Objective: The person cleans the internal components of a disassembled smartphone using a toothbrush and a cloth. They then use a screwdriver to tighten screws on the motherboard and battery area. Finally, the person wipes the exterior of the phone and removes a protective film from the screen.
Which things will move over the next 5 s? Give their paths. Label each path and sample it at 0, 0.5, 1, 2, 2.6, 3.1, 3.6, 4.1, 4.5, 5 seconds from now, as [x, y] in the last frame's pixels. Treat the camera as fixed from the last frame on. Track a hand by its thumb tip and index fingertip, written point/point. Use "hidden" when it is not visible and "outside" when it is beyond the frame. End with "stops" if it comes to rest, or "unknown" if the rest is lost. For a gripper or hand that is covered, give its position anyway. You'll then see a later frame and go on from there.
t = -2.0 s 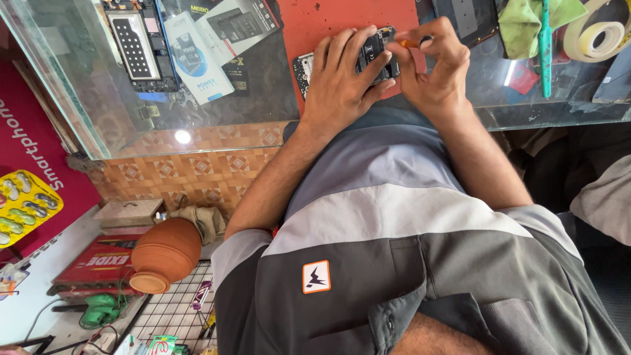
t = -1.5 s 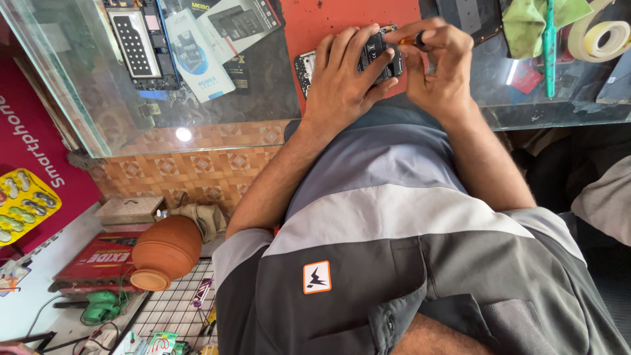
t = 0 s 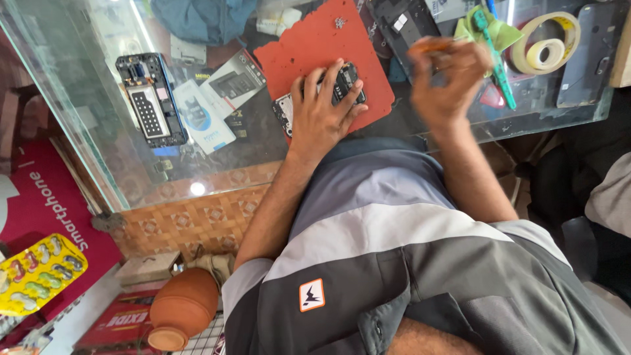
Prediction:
orange precision screwdriver: [432, 46] [448, 18] [438, 21] [389, 75] [378, 89] [376, 89] [387, 85] [386, 94] [380, 103] [376, 95]
left hand: [366, 108]/[359, 84] [365, 99]/[356, 79] [357, 96]/[348, 79] [356, 96]/[346, 90] [354, 95]/[346, 90] [354, 96]/[348, 90] [355, 97]/[352, 86] [350, 94]/[349, 82] [350, 94]/[349, 83] [352, 98]/[351, 88]
right hand: [418, 52]/[454, 47] [448, 23]/[496, 8] [441, 23]/[493, 8] [377, 83]/[416, 65] [368, 94]/[398, 87] [373, 94]/[397, 85] [383, 92]/[408, 82] [384, 99]/[404, 92] [372, 102]/[395, 99] [362, 100]/[388, 90]

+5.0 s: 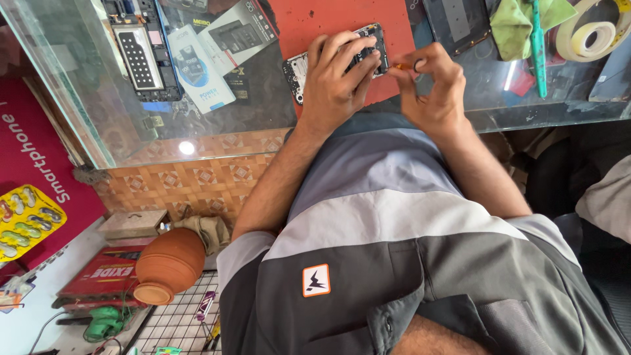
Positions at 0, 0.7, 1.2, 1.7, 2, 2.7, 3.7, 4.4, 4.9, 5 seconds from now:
orange precision screwdriver: [405, 66] [401, 70] [402, 78] [419, 70] [411, 71] [399, 72] [385, 74] stops
left hand: [375, 67]/[375, 55] [374, 66]/[374, 55] [371, 60]/[370, 48] [372, 61]/[369, 57] [374, 65]/[368, 63] [350, 72]/[363, 52] [375, 57]/[369, 41] stops
right hand: [387, 70]/[422, 60] [389, 71]/[418, 69] [388, 74]/[417, 77] [396, 70]/[446, 73] [391, 69]/[440, 77] [394, 74]/[417, 69] [374, 82]/[397, 69] [377, 78]/[405, 71] stops

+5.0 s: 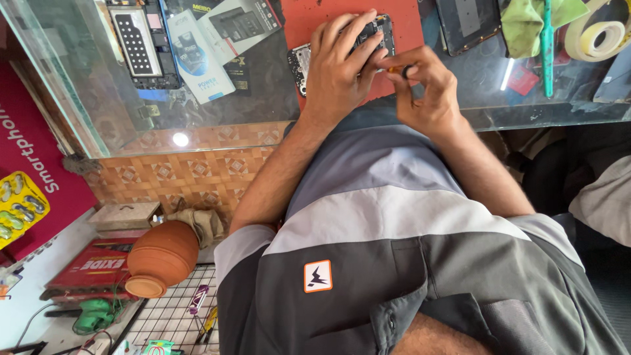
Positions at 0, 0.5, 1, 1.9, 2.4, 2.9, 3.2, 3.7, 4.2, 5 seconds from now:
opened smartphone with black battery: [342, 54] [343, 55] [342, 56] [351, 56] stops
orange precision screwdriver: [397, 70] [391, 73] [396, 69] hidden hidden [434, 46] [428, 51] [427, 54] [430, 54] [422, 56]
left hand: [384, 53]/[377, 36] [382, 53]/[377, 36] [382, 53]/[376, 36] [391, 55]/[388, 42] [391, 55]/[387, 37] [397, 60]/[387, 39] [391, 55]/[384, 43] stops
right hand: [383, 71]/[413, 67] [382, 75]/[411, 74] [381, 72]/[410, 68] outside outside [424, 52]/[468, 48] [419, 57]/[461, 55] [420, 58]/[462, 58] [422, 58]/[464, 59] [414, 59]/[449, 62]

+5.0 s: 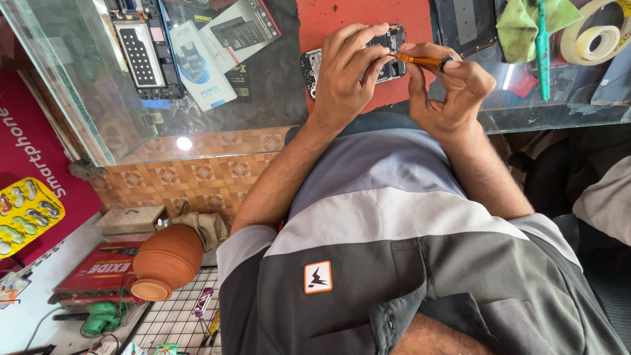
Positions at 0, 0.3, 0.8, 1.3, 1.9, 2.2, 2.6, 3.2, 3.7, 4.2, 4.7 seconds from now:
orange precision screwdriver: [422, 60] [426, 53] [432, 44] [422, 48] [416, 47] [417, 47] [409, 41] [411, 45] [414, 44] [430, 40] [432, 52]
left hand: [389, 59]/[382, 51] [391, 60]/[387, 46] [381, 49]/[378, 36] [381, 49]/[377, 35] [381, 49]/[378, 34] [380, 47]/[377, 35] [381, 48]/[380, 34] [383, 50]/[384, 37] [386, 52]/[385, 40] [392, 55]/[382, 50] [397, 63]/[380, 60]
right hand: [414, 63]/[448, 66] [421, 57]/[452, 56] [429, 50]/[458, 46] [418, 54]/[446, 49] [393, 50]/[429, 44] [392, 51]/[428, 41] [398, 49]/[429, 37] [398, 52]/[433, 40] [405, 54]/[439, 42] [418, 40]/[454, 29] [412, 57]/[463, 53]

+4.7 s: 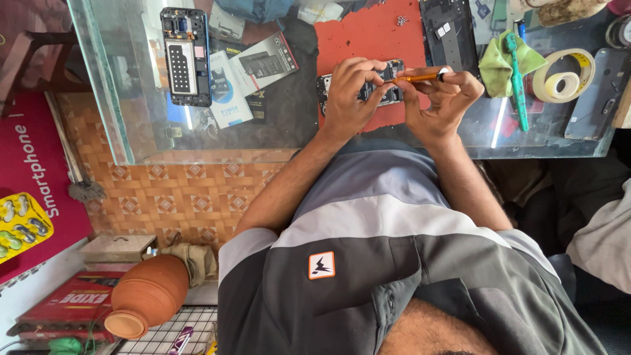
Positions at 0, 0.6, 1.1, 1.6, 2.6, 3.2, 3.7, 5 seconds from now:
orange precision screwdriver: [419, 77] [408, 81] [428, 73] [425, 82] [415, 81] [406, 81] [407, 78] [409, 83]
left hand: [391, 87]/[376, 83] [387, 87]/[376, 84] [396, 93]/[383, 71] [358, 87]/[376, 68] [359, 87]/[377, 67] [346, 72]/[356, 64] [367, 116]/[355, 85] [365, 112]/[355, 86]
right hand: [403, 81]/[444, 77] [400, 86]/[433, 80] [422, 80]/[449, 76] [419, 88]/[444, 84] [408, 87]/[432, 80] [390, 86]/[421, 75] [401, 82]/[424, 70] [392, 87]/[420, 76]

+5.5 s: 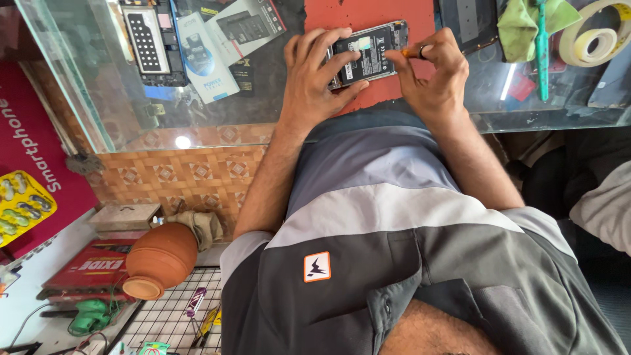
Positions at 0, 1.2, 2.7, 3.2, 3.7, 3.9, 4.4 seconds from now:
right hand: [391, 53]/[425, 43] [396, 56]/[429, 47] outside unknown

